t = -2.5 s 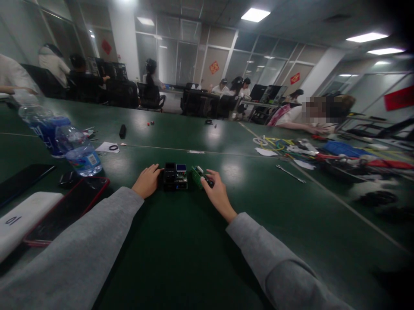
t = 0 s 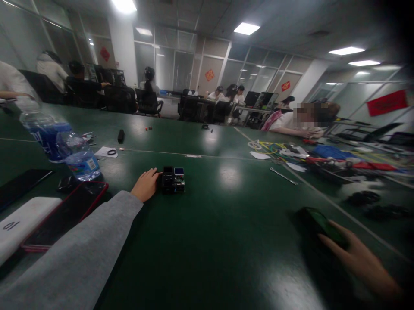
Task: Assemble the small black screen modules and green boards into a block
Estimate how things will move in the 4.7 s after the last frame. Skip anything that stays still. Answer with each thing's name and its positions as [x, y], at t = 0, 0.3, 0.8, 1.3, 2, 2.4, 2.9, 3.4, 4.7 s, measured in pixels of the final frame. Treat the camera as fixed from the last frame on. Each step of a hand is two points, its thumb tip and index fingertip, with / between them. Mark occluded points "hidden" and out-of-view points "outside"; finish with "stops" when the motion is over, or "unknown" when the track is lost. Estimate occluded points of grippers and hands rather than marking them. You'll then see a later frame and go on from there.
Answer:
green circuit board with small screen: [179, 180] [179, 180] [179, 180] [179, 180] [180, 179] [186, 183] [187, 184] [190, 184] [192, 183]
black screen module with green back: hidden [224, 179] [211, 172] stops
left hand: [155, 182]/[161, 174] [156, 182]/[161, 174] [155, 182]/[162, 174] [156, 181]/[162, 174] [155, 181]/[162, 174] [156, 181]/[161, 174] [155, 182]/[161, 174] [155, 182]/[161, 174] [159, 183]/[170, 171]

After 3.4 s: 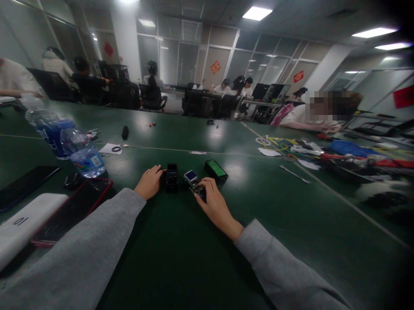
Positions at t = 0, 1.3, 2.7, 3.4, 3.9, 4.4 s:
black module case: [171, 177] [171, 178] [181, 193] [220, 252] outside outside
left hand: [158, 179]/[165, 171] [162, 181]/[173, 168] [166, 186]/[170, 188] [162, 183]/[167, 188] [165, 185]/[169, 190] [165, 186]/[169, 192]
right hand: [198, 195]/[198, 185] [199, 192]/[203, 176] [182, 205]/[189, 191] [228, 265]/[227, 260] unknown

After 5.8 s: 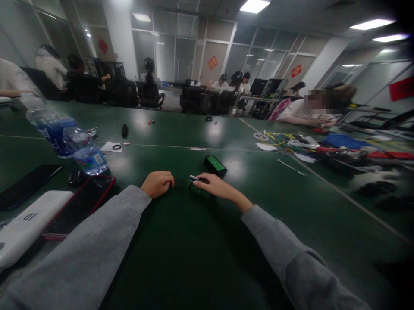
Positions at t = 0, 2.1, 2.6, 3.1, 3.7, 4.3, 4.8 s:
left hand: [168, 181]/[172, 186] [167, 182]/[171, 187] [167, 182]/[171, 187] [168, 181]/[172, 187] [168, 177]/[180, 172] [172, 179]/[185, 167] [172, 179]/[184, 166]

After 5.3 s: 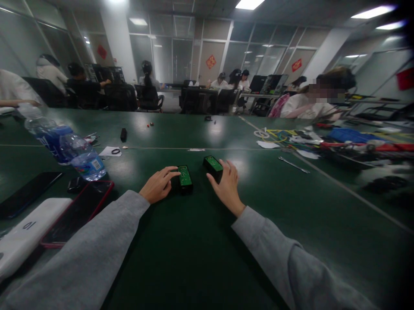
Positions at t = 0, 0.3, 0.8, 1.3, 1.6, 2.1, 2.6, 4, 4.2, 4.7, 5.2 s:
black screen module with green back: [213, 167] [214, 168] [201, 173] [196, 175] stops
right hand: [210, 175]/[220, 161] [215, 175]/[221, 164] [202, 185]/[204, 174] [201, 187]/[199, 177] [200, 187]/[199, 176] [197, 192]/[192, 185] [193, 196]/[190, 186] [198, 190]/[194, 182] [197, 190]/[194, 182] [195, 194]/[191, 185] [195, 196]/[190, 185]

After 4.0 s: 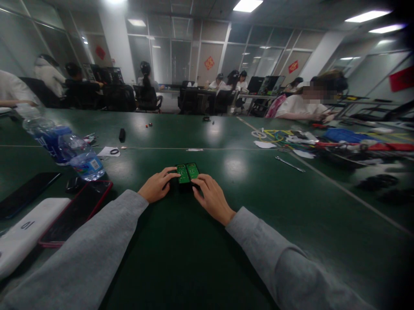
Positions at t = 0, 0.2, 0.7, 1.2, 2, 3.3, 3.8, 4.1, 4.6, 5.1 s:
right hand: [196, 189]/[192, 181] [195, 189]/[192, 181] [193, 193]/[189, 184] [193, 194]/[188, 184] [193, 192]/[191, 183] [193, 190]/[191, 180] [193, 190]/[191, 181] [193, 192]/[189, 181] [194, 188]/[199, 167] [202, 178]/[205, 167]

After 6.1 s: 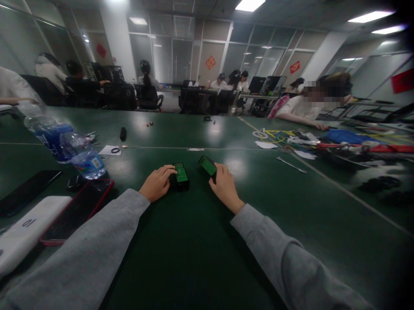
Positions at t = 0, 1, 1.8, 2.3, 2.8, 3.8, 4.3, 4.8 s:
left hand: [168, 181]/[177, 173] [168, 181]/[177, 173] [164, 177]/[170, 167] [170, 181]/[171, 162] [172, 174]/[171, 168] [175, 176]/[173, 167] [180, 188]/[176, 165] [177, 189]/[172, 159]
right hand: [212, 177]/[215, 164] [207, 179]/[207, 165] [169, 192]/[175, 172] [185, 174]/[183, 167] [188, 172]/[182, 170] [189, 173]/[188, 172] [189, 174]/[185, 167] [202, 177]/[200, 166]

